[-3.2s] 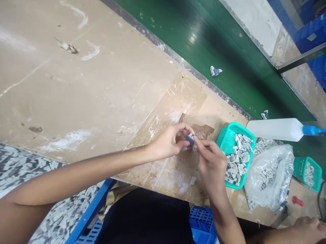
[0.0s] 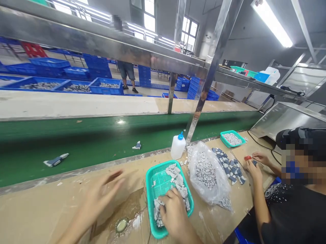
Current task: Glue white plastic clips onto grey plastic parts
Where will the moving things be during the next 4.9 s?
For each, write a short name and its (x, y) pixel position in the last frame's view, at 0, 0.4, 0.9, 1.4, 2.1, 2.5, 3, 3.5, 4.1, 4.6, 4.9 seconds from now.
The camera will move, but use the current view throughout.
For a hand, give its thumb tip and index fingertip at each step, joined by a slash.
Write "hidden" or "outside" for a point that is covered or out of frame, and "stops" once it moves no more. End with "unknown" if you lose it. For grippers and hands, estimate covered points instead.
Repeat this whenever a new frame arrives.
white glue bottle with blue nozzle: (178, 146) (175, 142) outside outside outside outside outside (158, 145) (179, 145) stops
white plastic clip: (160, 202) (160, 202) (164, 206) (164, 206) (164, 205) (164, 205) (164, 203) (161, 200) (166, 194) (147, 203) (122, 224)
left hand: (120, 183)/(125, 165) (181, 144)/(174, 135) outside outside outside/(91, 235) outside/(93, 236) outside/(67, 243) (165, 151)/(157, 135) (178, 155)/(171, 137) (74, 198)/(78, 190) (60, 205)/(69, 196)
right hand: (163, 206)/(155, 201) (164, 204)/(157, 200) (165, 204)/(159, 201) (163, 205)/(160, 200) (164, 205)/(160, 201) (165, 204)/(160, 201) (165, 204)/(159, 199) (167, 201)/(159, 199) (168, 196)/(163, 194) (147, 209)/(148, 201) (123, 228)/(124, 222)

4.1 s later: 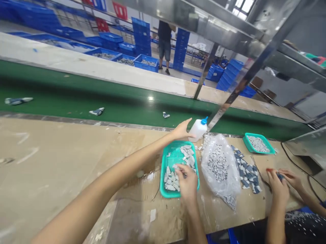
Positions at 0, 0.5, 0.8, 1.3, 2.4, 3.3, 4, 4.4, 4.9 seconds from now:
grey plastic part: (220, 126) (220, 126) (220, 126) (220, 126) (220, 126) (220, 126) (170, 139) (132, 149) (142, 176)
white plastic clip: (177, 167) (161, 167) (140, 174) (137, 175) (136, 176) (136, 174) (138, 172) (141, 166) (133, 174)
left hand: (196, 138)/(193, 120) (114, 142)/(116, 137) (105, 143)/(111, 139) (104, 144)/(110, 140) (104, 145)/(111, 141) (111, 145)/(116, 142) unknown
right hand: (178, 170)/(175, 166) (160, 171)/(162, 166) (140, 177)/(141, 173) (139, 177)/(138, 171) (138, 179)/(137, 179) (140, 176)/(134, 175) (139, 176)/(134, 174) (146, 171)/(139, 165) (142, 179)/(132, 172)

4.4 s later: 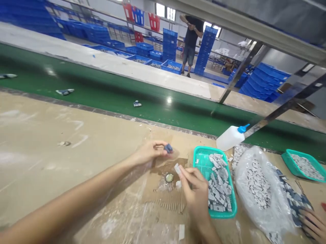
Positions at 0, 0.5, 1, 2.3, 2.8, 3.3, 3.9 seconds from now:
grey plastic part: (168, 148) (164, 178) (163, 174) (171, 168) (171, 176) (172, 176) (153, 119)
white plastic clip: (178, 169) (171, 176) (170, 173) (174, 170) (175, 174) (171, 172) hidden
left hand: (172, 151)/(172, 148) (171, 189)/(173, 180) (169, 180)/(174, 172) (172, 175)/(176, 167) (177, 176)/(178, 173) (174, 174)/(174, 171) (156, 117)/(153, 114)
right hand: (182, 175)/(176, 167) (179, 183)/(172, 174) (182, 181)/(170, 172) (182, 181)/(175, 170) (181, 178)/(173, 167) (188, 176)/(182, 162) (213, 157)/(213, 156)

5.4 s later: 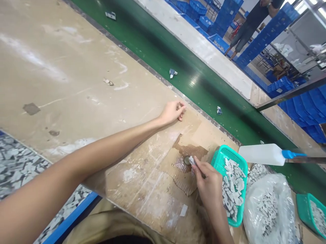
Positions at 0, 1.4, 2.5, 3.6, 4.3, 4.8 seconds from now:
grey plastic part: (219, 110) (207, 96) (192, 142) (195, 163) (195, 159) (195, 154)
white plastic clip: (192, 161) (191, 158) (203, 159) (199, 163) (199, 160) (195, 154)
left hand: (189, 108)/(188, 110) (206, 101)/(207, 101) (196, 148)/(194, 147) (196, 170)/(194, 162) (193, 163)/(201, 154) (194, 157)/(198, 147)
right hand: (196, 164)/(193, 158) (195, 164)/(188, 160) (206, 166)/(203, 158) (203, 171)/(204, 162) (201, 171)/(201, 160) (199, 161)/(196, 150)

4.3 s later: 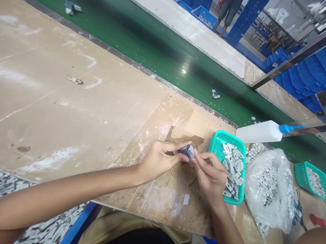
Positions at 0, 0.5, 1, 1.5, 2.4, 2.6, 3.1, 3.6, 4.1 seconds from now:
grey plastic part: (186, 151) (183, 147) (188, 135) (198, 67) (185, 47) stops
white plastic clip: (191, 151) (187, 146) (174, 126) hidden hidden hidden hidden hidden hidden
white plastic clip: hidden hidden hidden (222, 145) (236, 155) (237, 159) (228, 159) (212, 150) (189, 151)
left hand: (186, 155)/(193, 144) (186, 149)/(190, 137) (173, 128)/(176, 123) (171, 67)/(165, 63) (195, 85)/(196, 80) (224, 106)/(227, 101) (206, 103)/(206, 98) (166, 92)/(170, 92) (166, 91)/(169, 93)
right hand: (195, 161)/(193, 152) (192, 152)/(187, 142) (246, 159)/(241, 151) (224, 146)/(223, 148) (241, 157)/(238, 157) (240, 161)/(239, 159) (230, 162)/(225, 156) (211, 154)/(208, 149) (189, 157)/(188, 147)

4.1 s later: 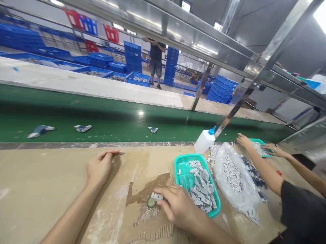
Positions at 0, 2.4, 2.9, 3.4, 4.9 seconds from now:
right hand: (159, 203)/(154, 194) (159, 202)/(157, 195) (159, 203)/(156, 195) (160, 203)/(155, 198) (163, 201)/(156, 201)

